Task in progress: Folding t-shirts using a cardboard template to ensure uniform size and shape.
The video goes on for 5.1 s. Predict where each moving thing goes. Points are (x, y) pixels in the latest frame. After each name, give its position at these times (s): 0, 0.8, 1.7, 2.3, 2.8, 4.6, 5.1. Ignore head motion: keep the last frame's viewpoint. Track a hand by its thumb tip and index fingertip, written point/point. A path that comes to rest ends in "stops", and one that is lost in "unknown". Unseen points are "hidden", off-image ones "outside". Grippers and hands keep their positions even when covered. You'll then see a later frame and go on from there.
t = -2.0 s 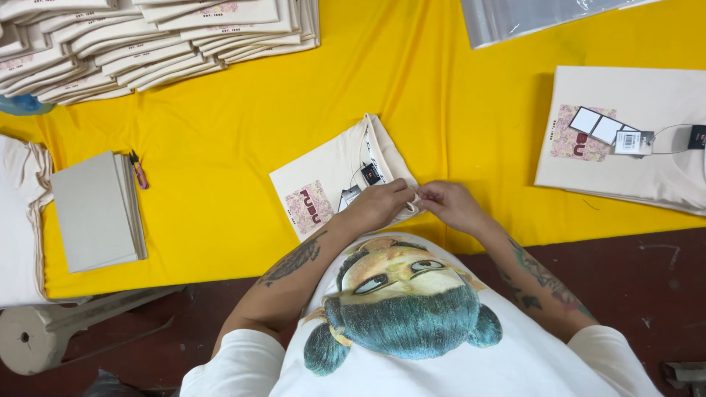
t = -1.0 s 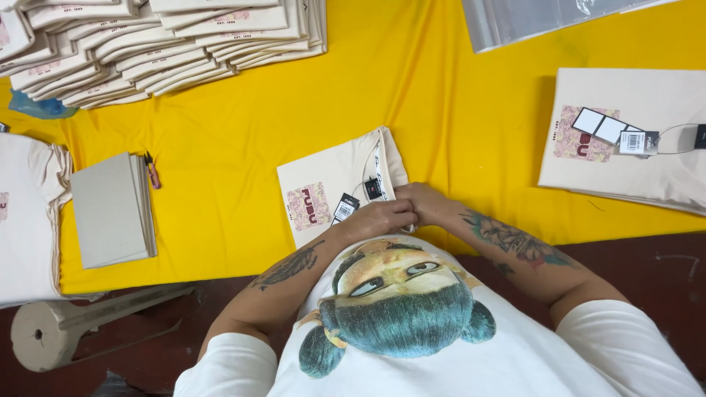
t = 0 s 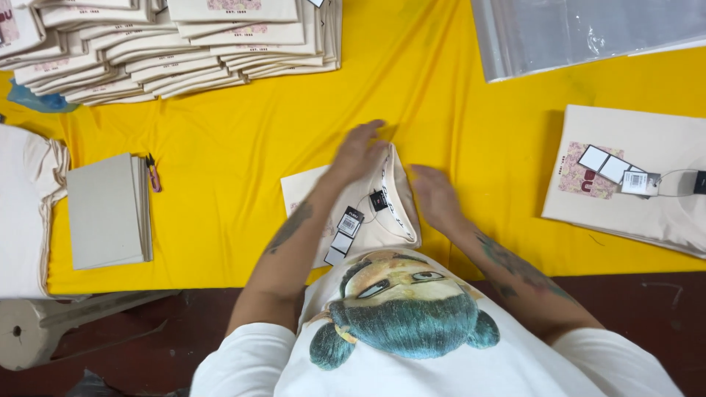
cream FUBU t-shirt with tags: (353, 207) (371, 184) (375, 183) (378, 183) (378, 182) outside hidden
left hand: (382, 144)/(381, 125) (317, 193)/(318, 192) (374, 134)/(369, 131) (346, 148)/(347, 138) (330, 131)/(326, 135) outside (33, 125)/(33, 110)
right hand: (403, 193)/(396, 180) (346, 181)/(354, 156) (324, 240)/(325, 201) (351, 157)/(352, 133) (344, 141)/(361, 135) unknown

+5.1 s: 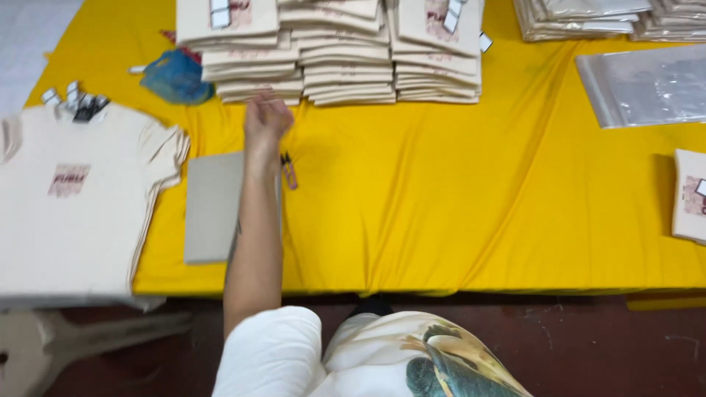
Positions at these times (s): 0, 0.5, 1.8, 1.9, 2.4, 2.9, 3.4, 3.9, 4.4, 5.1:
cream FUBU t-shirt with tags: (72, 204) (72, 204) (122, 213) (125, 212) (95, 234) (297, 312) outside (446, 260) (427, 219) (435, 224)
left hand: (275, 105)/(272, 93) (226, 297)/(225, 282) (133, 259)/(130, 258) (128, 261)/(123, 262) (25, 307)/(9, 296) outside outside (309, 180)/(313, 170) (322, 156)/(314, 152) (313, 282)/(296, 259)

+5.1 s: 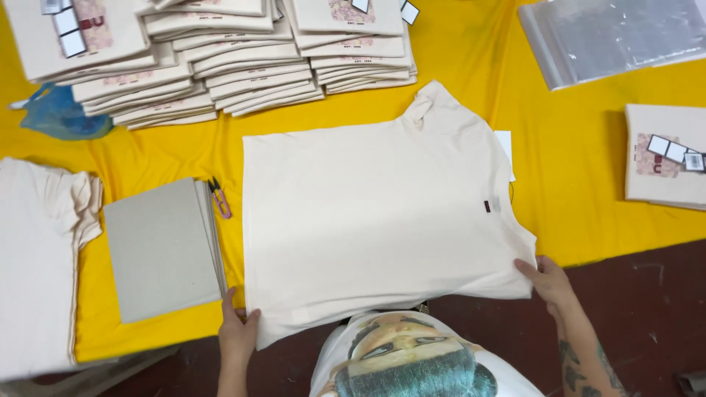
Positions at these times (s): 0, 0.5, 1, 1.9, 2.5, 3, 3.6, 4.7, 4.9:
cream FUBU t-shirt with tags: (381, 215) (381, 211) (390, 215) (387, 211) (370, 207) (370, 207) (370, 207) (370, 207) (363, 207)
grey cardboard template sheet: (161, 250) (163, 247) (162, 251) (158, 252) (425, 235) (474, 221) (477, 212) stops
left hand: (252, 311)/(232, 288) (222, 255)/(192, 249) (216, 257)/(198, 261) (184, 262)/(181, 257) (410, 269)/(413, 255) (482, 185)/(486, 167) (485, 178)/(500, 158) (473, 168)/(479, 151) (431, 127)/(413, 91)
right hand: (518, 261)/(530, 269) (476, 245)/(490, 230) (476, 246)/(486, 236) (477, 244)/(486, 235) (475, 256)/(474, 247) (517, 249)/(534, 236) (461, 210)/(476, 189) stops

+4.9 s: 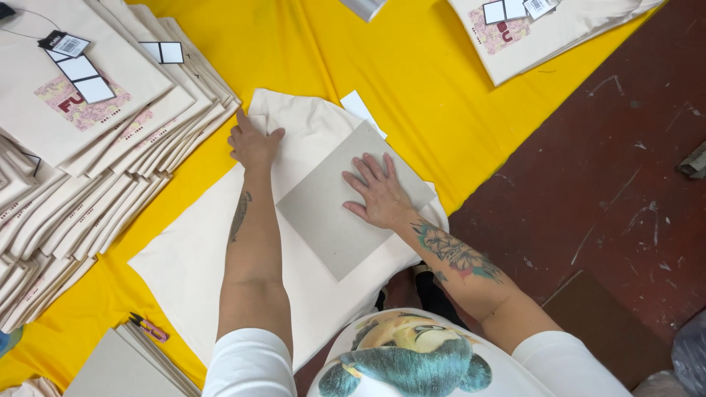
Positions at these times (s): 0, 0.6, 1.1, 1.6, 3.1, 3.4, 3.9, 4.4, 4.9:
cream FUBU t-shirt with tags: (281, 237) (304, 267) (311, 255) (314, 265) (309, 266) (315, 259) (306, 256) (303, 241) (308, 237)
grey cardboard template sheet: (355, 200) (376, 217) (350, 263) stops
left hand: (282, 132)/(239, 112) (358, 233)/(364, 224) (206, 232)/(208, 217) (199, 375)/(194, 367) (280, 341)/(278, 337) (399, 293)/(384, 284) (330, 216)/(352, 200) (324, 311)/(306, 298) (202, 354)/(203, 353)
right hand: (343, 205)/(343, 175) (379, 176)/(376, 154) (363, 205)/(361, 193) (359, 200)/(358, 176) (366, 182)/(354, 179) (359, 186)/(361, 176) (379, 175)/(380, 182) (375, 177)/(372, 169) (372, 175)/(375, 169)

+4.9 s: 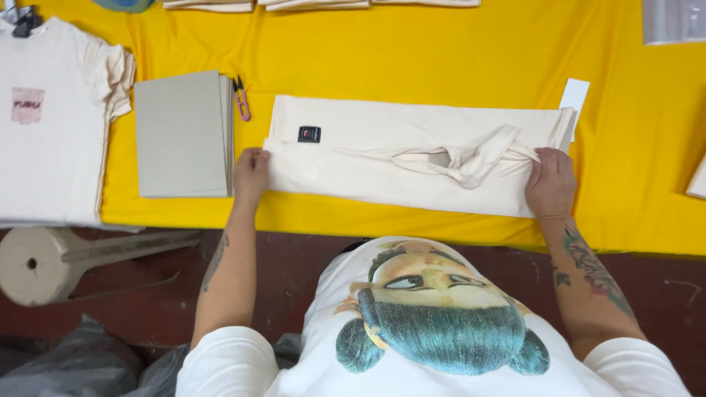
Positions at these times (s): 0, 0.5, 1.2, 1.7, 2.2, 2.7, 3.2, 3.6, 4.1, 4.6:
left hand: (266, 154)/(263, 155) (268, 160)/(262, 147) (450, 133)/(447, 129) (499, 134)/(495, 129) (506, 147)/(496, 145) (449, 188)/(447, 178) (507, 161)/(501, 159) (479, 179)/(471, 166) (429, 172)/(438, 163) (380, 140)/(378, 122)
right hand: (535, 159)/(537, 158) (536, 159)/(537, 156) (534, 162)/(537, 164) (539, 158)/(541, 161) (540, 157)/(542, 162) (536, 158)/(539, 162) (540, 157)/(542, 162) (537, 157)/(542, 159) (541, 159)/(547, 158) (432, 199)/(442, 168)

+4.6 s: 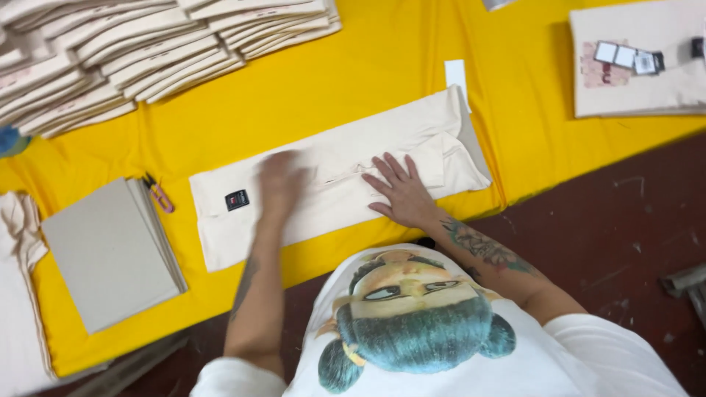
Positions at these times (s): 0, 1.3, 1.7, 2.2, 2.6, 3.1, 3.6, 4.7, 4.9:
cream FUBU t-shirt with tags: (340, 179) (445, 137) (432, 137) (438, 144) (431, 139) (439, 143) (435, 145) (393, 162) (390, 163)
left hand: (300, 172)/(290, 157) (481, 117)/(478, 103) (384, 174)/(382, 165) (413, 175)/(405, 151) (432, 176)/(424, 144) (387, 170)/(370, 144) (373, 158)/(367, 152) (354, 186)/(366, 174) (368, 175)/(374, 159)
right hand: (367, 205)/(362, 175) (396, 223)/(393, 204) (504, 156)/(519, 152) (509, 129)/(519, 136) (500, 111)/(509, 112) (457, 129)/(462, 105) (469, 145)/(477, 138) (447, 188)/(458, 173) (449, 183)/(453, 172)

